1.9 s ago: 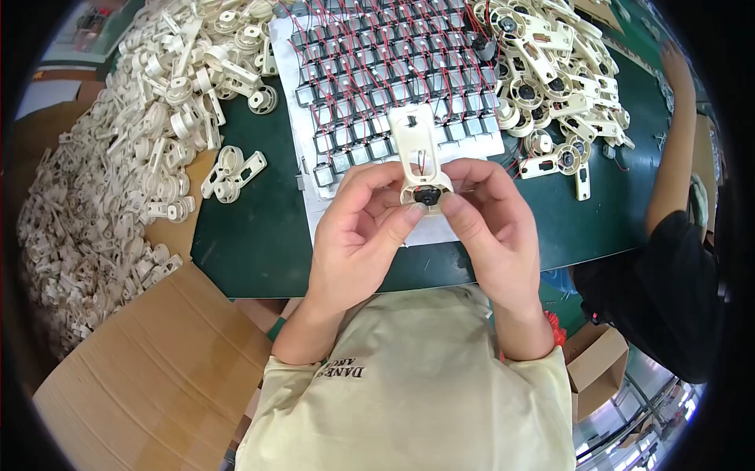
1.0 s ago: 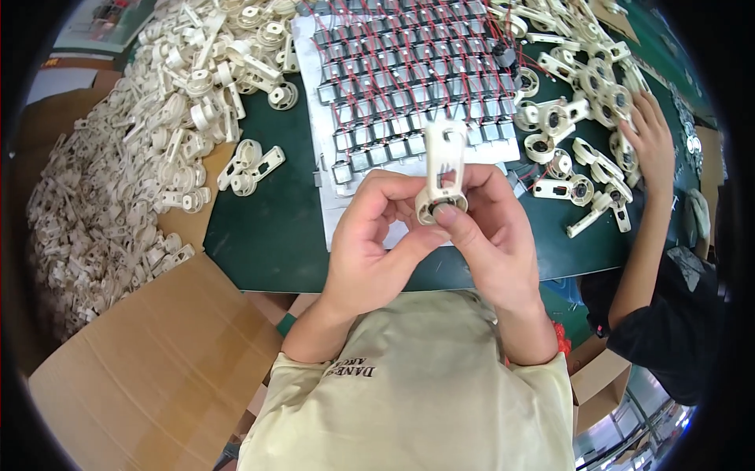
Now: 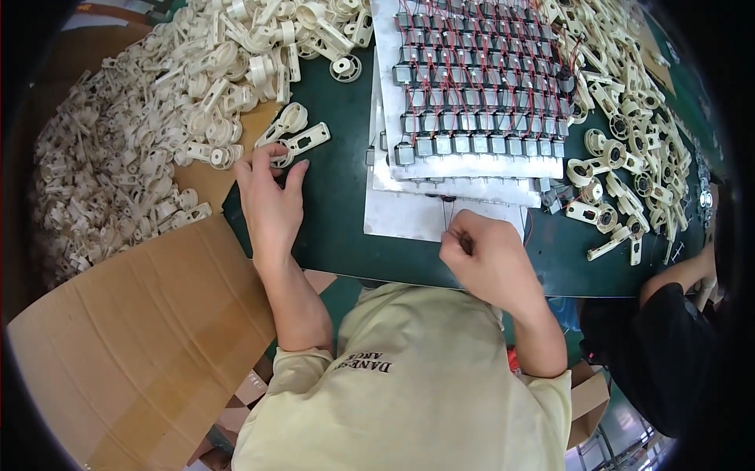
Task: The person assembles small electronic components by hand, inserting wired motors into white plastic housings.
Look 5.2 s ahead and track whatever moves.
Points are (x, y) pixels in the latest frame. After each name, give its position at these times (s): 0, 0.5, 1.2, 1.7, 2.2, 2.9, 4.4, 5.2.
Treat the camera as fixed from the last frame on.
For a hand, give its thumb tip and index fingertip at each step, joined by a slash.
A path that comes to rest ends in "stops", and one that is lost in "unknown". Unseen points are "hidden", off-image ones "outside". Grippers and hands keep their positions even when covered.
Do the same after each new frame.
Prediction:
white plastic housing: (296, 145) (281, 136) (442, 149) (510, 166) (527, 168) (510, 179) (497, 178) (488, 186)
small wired motor: hidden (441, 221) (481, 248) (507, 245) (520, 249) (514, 211) (487, 217) (482, 217)
left hand: (302, 165)/(282, 150) (289, 158)/(273, 140) (413, 176)/(440, 142) (478, 196)/(491, 164) (493, 199)/(491, 159) (485, 225)/(469, 148) (480, 225)/(491, 187) (488, 223)/(492, 184)
right hand: (451, 241)/(458, 245) (509, 212)/(501, 203) (469, 263)/(484, 232) (503, 252)/(507, 229) (530, 241)/(521, 221) (506, 228)/(519, 202) (493, 231)/(505, 208) (501, 234)/(514, 211)

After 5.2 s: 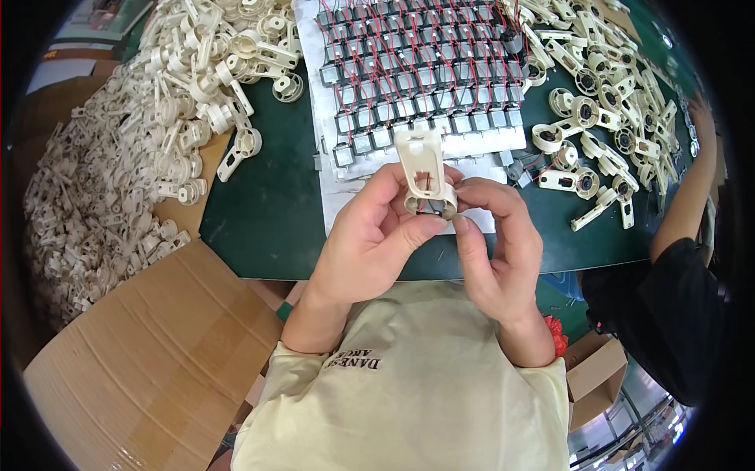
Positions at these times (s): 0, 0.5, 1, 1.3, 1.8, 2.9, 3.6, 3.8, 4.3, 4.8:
white plastic housing: (426, 174) (440, 163) (456, 174) (446, 162) (451, 169) (527, 124) hidden hidden hidden hidden
white plastic housing: hidden hidden hidden hidden hidden hidden (261, 139) (264, 149) (283, 151) (324, 140)
white plastic housing: hidden hidden hidden hidden hidden hidden (289, 121) (286, 120) (318, 129) (395, 137)
small wired motor: (431, 207) (444, 198) (443, 196) (443, 195) hidden (527, 149) hidden hidden hidden hidden
small wired motor: hidden hidden hidden hidden hidden hidden (523, 178) (514, 180) (526, 163) (526, 171)
left hand: (436, 213)/(438, 169) (442, 215)/(443, 154) (432, 215)/(436, 164) (432, 212)/(433, 156) (440, 212)/(429, 170) (355, 162)/(334, 133) (257, 167)/(232, 142) (282, 167)/(251, 153) (290, 177)/(293, 136) (352, 172)/(342, 125)
right hand: (458, 221)/(466, 195) (465, 211)/(472, 175) (449, 204)/(456, 168) (442, 207)/(446, 164) (453, 187)/(450, 158) (535, 156)/(537, 132) (526, 193)/(540, 180) (514, 193)/(529, 178) (524, 181)/(545, 160) (524, 182)/(533, 157)

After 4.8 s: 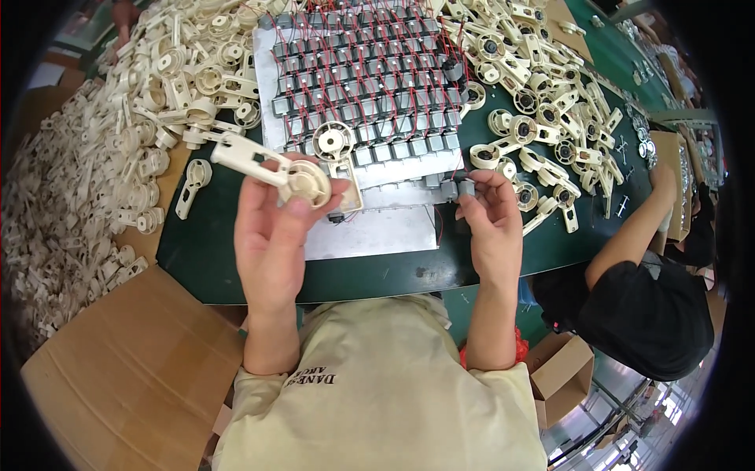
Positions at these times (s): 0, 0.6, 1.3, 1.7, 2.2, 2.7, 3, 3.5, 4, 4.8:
white plastic housing: (275, 170) (353, 169) (342, 169) (352, 176) (382, 201) (356, 206) (369, 199) (356, 201) (384, 197) (391, 204)
white plastic housing: (340, 165) (355, 218) (372, 276) stops
small wired motor: (466, 188) (410, 250) (403, 229) (394, 239) (399, 224) (373, 233) (375, 229) (360, 231) (381, 228) hidden
left hand: (300, 199)/(291, 155) (331, 203)/(358, 169) (347, 216)/(348, 166) (356, 225)/(356, 176) (377, 247)/(379, 195) (379, 243)/(382, 196) (374, 244)/(371, 204) (375, 247)/(373, 205) (379, 238)/(374, 203) (391, 248)/(376, 204)
right hand: (465, 199)/(472, 175) (400, 275)/(412, 227) (402, 245)/(393, 209) (390, 251)/(391, 219) (398, 242)/(402, 212) (397, 245)/(394, 219) (389, 243)/(392, 211) (388, 242)/(392, 214) (388, 226)/(390, 202) (386, 232)/(387, 207)

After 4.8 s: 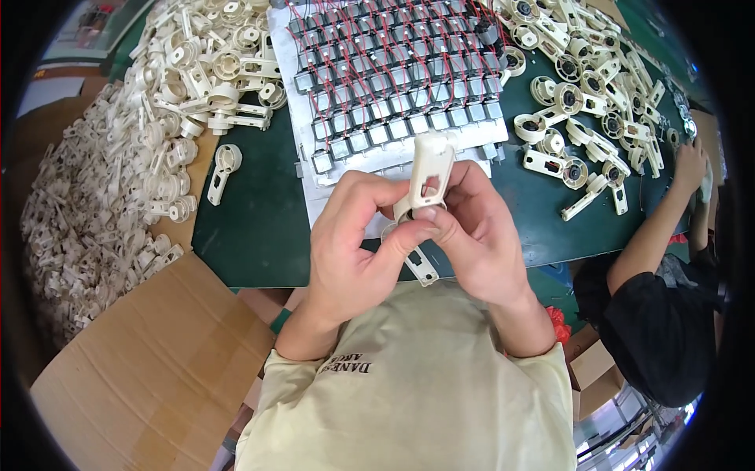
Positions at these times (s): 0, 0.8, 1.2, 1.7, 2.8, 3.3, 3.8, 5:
white plastic housing: (223, 172) (239, 165) (244, 164) (238, 145) (369, 134) (401, 137) (432, 158) (406, 162)
small wired motor: hidden hidden (486, 194) (487, 193) (476, 213) (472, 196) (461, 196) (416, 196)
left hand: (429, 228)/(411, 181) (257, 175)/(233, 158) (265, 164)/(246, 158) (252, 175)/(236, 157) (356, 158)/(382, 115) (395, 180)/(407, 134) (434, 210)/(431, 161) (416, 206)/(423, 163)
right hand: (424, 211)/(425, 183) (501, 208)/(510, 213) (496, 209)/(508, 199) (510, 214)/(524, 203) (473, 221)/(478, 199) (469, 204)/(478, 175) (451, 212)/(462, 183) (443, 204)/(450, 181)

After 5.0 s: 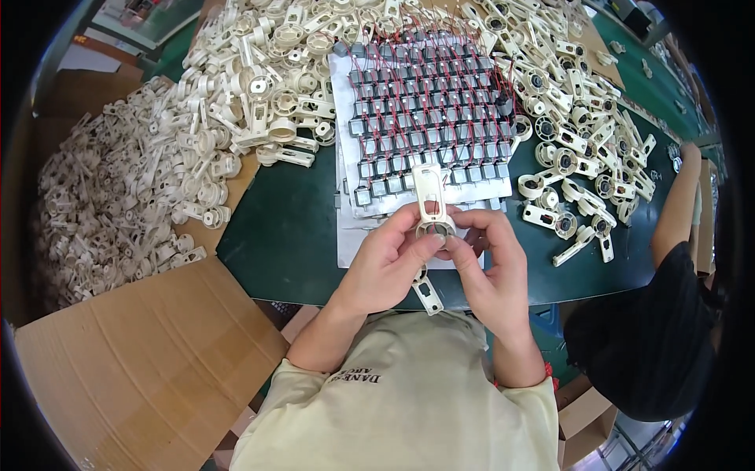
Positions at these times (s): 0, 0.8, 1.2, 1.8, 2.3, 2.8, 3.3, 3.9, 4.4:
white plastic housing: (432, 203) (439, 208) (438, 202) (442, 219) (440, 200) (458, 209) (446, 204) (528, 135) hidden
small wired motor: (436, 231) (439, 231) (441, 225) (440, 225) (440, 226) (442, 227) (445, 228) (513, 154) hidden
left hand: (436, 239)/(444, 205) (443, 243)/(452, 210) (445, 240)/(450, 205) (445, 239)/(448, 206) (434, 235)/(436, 200) (443, 244)/(445, 209) (435, 244)/(433, 206) (406, 242)/(405, 206) (409, 293)/(417, 260)
right hand: (457, 239)/(464, 221) (455, 234)/(459, 226) (456, 232)/(461, 222) (458, 233)/(464, 227) (454, 225)/(457, 218) (452, 226)/(454, 211) (445, 238)/(445, 211) (533, 189)/(549, 165) (487, 224)/(486, 210)

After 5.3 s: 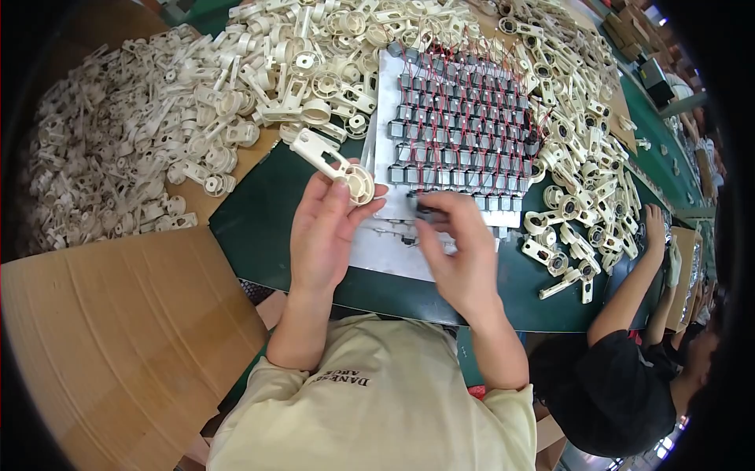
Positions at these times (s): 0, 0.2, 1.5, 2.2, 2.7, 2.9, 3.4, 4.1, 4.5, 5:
white plastic housing: (334, 167) (395, 173) (436, 190) (448, 202) (474, 240) (469, 235) (462, 225) (459, 230) (474, 218) (474, 216)
small wired motor: (429, 212) (453, 244) (458, 276) (470, 275) (471, 261) (474, 256) (460, 252) (461, 246) stops
left hand: (335, 182)/(353, 162) (377, 187)/(401, 172) (420, 209)/(437, 185) (420, 213)/(440, 203) (458, 263)/(466, 229) (457, 261)/(462, 230) (449, 259)/(458, 232) (451, 254)/(461, 226) (455, 257)/(461, 226) (451, 252)/(458, 221)
right hand: (423, 226)/(429, 199) (446, 252)/(453, 226) (453, 287)/(457, 263) (462, 287)/(470, 262) (471, 272)/(481, 249) (468, 270)/(480, 250) (461, 269)/(475, 246) (462, 258)/(472, 245) (473, 252)/(476, 236) (469, 250)/(473, 229)

